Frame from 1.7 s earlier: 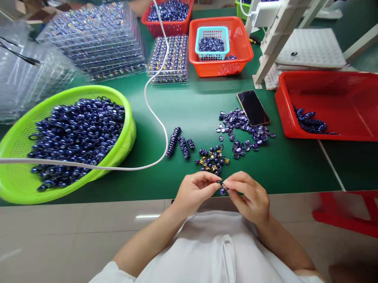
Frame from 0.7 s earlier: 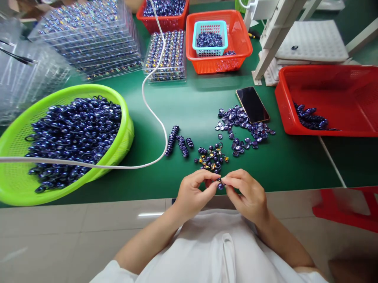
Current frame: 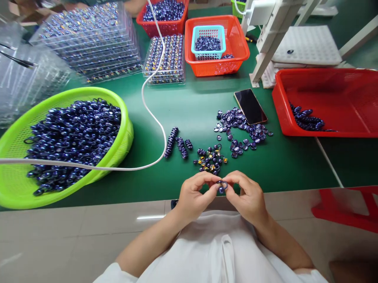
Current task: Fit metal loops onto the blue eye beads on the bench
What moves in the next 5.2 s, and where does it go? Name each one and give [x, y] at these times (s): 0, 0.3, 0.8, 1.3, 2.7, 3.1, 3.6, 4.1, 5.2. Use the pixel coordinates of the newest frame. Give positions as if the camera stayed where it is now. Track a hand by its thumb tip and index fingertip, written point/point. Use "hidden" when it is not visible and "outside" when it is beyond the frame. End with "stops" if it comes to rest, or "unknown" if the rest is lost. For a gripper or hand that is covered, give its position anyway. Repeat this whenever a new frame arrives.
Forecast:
blue eye bead with metal loop: [221, 189] [221, 187] [222, 182] [217, 179] [216, 181] [215, 182] [220, 183] [221, 187] [217, 187]
blue plastic cap: hidden hidden hidden [238, 157] [219, 177] [218, 177] [220, 177] [220, 181] [223, 179]
left hand: [220, 185]/[222, 183] [219, 184]/[221, 184] [220, 180]/[221, 178] [216, 176]/[216, 174] [216, 178]/[215, 173] [215, 177]/[215, 173] [214, 181]/[219, 176] [217, 185]/[221, 181] [219, 179]/[216, 181]
right hand: [227, 185]/[224, 184] [226, 182]/[222, 184] [237, 167]/[232, 163] [240, 158]/[238, 159] [222, 181]/[220, 176] [221, 181]/[219, 176] [222, 180]/[220, 176] [221, 181]/[217, 178] [223, 181]/[220, 172]

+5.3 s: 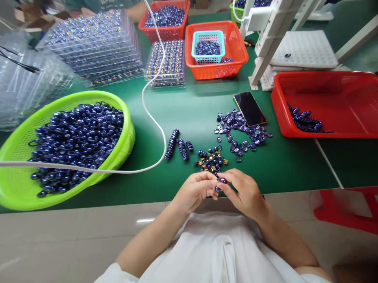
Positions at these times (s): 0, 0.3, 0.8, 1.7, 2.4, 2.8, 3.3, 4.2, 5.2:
blue eye bead with metal loop: hidden hidden hidden [223, 160] [223, 186] [223, 192] [222, 180] stops
left hand: [220, 181]/[217, 184] [225, 195]/[225, 171] [225, 194]/[226, 182] [84, 142]/[68, 122] [221, 183]/[225, 180] [222, 188]/[223, 185] [222, 186]/[221, 178] [219, 184]/[216, 176] [182, 163]/[185, 159]
right hand: [222, 185]/[218, 177] [222, 187]/[216, 184] [220, 191]/[216, 189] [225, 161]/[222, 153] [227, 185]/[224, 185] [227, 188]/[224, 189] [233, 184]/[227, 182] [224, 184]/[220, 182] [227, 183]/[226, 184]

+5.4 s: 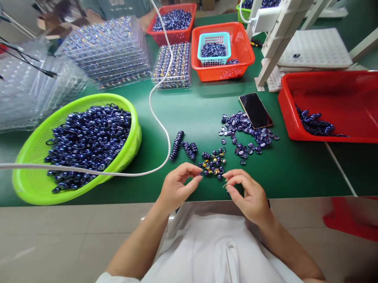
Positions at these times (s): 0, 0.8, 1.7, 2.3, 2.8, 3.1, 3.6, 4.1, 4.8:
blue eye bead with metal loop: [226, 185] [221, 192] [222, 185] [221, 185] [219, 183] [218, 184] [218, 185] [220, 183] [221, 184]
small blue ring: [201, 174] [218, 180] [220, 183] [220, 184] [218, 182] [217, 178] [217, 180] [221, 179] [222, 180]
left hand: [201, 177]/[201, 173] [218, 184]/[221, 176] [219, 187]/[226, 181] [219, 187]/[225, 181] [220, 187]/[224, 179] [218, 179]/[218, 175] [218, 181]/[219, 178] [221, 183]/[224, 176] [223, 185]/[225, 178]
right hand: [230, 186]/[229, 188] [226, 193]/[224, 195] [225, 184]/[227, 189] [222, 183]/[225, 186] [221, 181]/[225, 186] [229, 179]/[225, 180] [224, 188]/[222, 186] [228, 180]/[228, 185] [228, 182]/[226, 185]

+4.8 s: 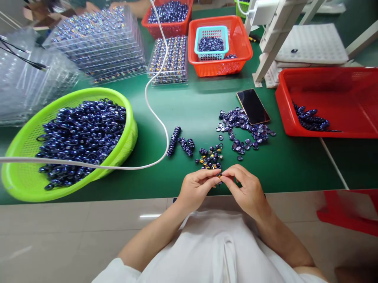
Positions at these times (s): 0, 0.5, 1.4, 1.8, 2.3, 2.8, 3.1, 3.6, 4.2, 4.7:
blue eye bead with metal loop: [218, 179] [211, 179] [221, 188] [220, 179] [221, 186] [220, 184] [219, 183] [221, 181] stops
left hand: [220, 179]/[222, 173] [213, 171]/[214, 168] [216, 176]/[216, 171] [217, 178]/[218, 173] [218, 182]/[225, 176] [217, 180]/[225, 174] [215, 180]/[224, 174] [217, 181]/[224, 174] [219, 180]/[223, 178] [221, 178]/[223, 175]
right hand: [225, 176]/[223, 180] [222, 183]/[221, 181] [225, 183]/[221, 184] [229, 183]/[224, 180] [228, 184]/[222, 181] [227, 182]/[221, 180] [226, 181]/[220, 179] [226, 178]/[223, 175] [227, 178]/[224, 179] [240, 165]/[236, 163]

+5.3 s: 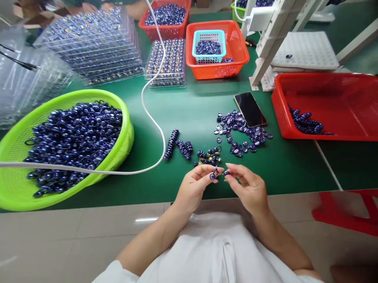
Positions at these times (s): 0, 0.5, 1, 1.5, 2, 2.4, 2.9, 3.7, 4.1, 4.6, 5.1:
blue eye bead with metal loop: [213, 175] [212, 176] [215, 181] [220, 181] [218, 186] [218, 186] [221, 178] [220, 186] [217, 190] [190, 186] hidden
blue plastic cap: [227, 172] [218, 175] [218, 177] [219, 176] [218, 180] [217, 181] hidden hidden hidden hidden hidden
left hand: [217, 174]/[216, 171] [215, 174]/[213, 171] [216, 177]/[214, 172] [214, 182]/[220, 175] [214, 184]/[217, 179] [213, 183]/[218, 180] [218, 181]/[219, 179] [228, 199]/[226, 173] [226, 200]/[227, 185] [194, 191]/[194, 171] unknown
right hand: [229, 177]/[227, 168] [224, 180]/[221, 177] [222, 180]/[222, 178] [222, 177]/[221, 175] [219, 182]/[217, 178] [218, 181]/[216, 178] [226, 180]/[222, 177] [222, 189]/[217, 187] [220, 194]/[214, 192] [212, 190]/[200, 177] [220, 171]/[214, 169]

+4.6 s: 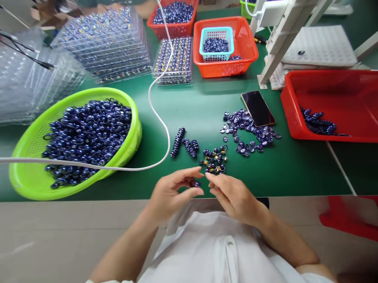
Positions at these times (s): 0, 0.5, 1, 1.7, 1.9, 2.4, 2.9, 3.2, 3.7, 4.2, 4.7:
blue eye bead with metal loop: hidden [220, 168] [225, 175] [223, 181] [224, 181] [220, 184] [223, 182] [223, 181] [222, 186] [216, 186] [219, 188]
small blue ring: hidden hidden hidden hidden hidden hidden hidden [188, 161] [210, 175] [213, 170] [217, 175]
right hand: [217, 189]/[207, 176] [226, 170]/[220, 168] [233, 173]/[229, 174] [229, 186]/[225, 180] [229, 184]/[226, 181] [225, 186]/[221, 183] [229, 183]/[226, 184] [228, 183]/[226, 183] [226, 185]/[225, 187] [222, 189]/[219, 188] [225, 190]/[223, 190]

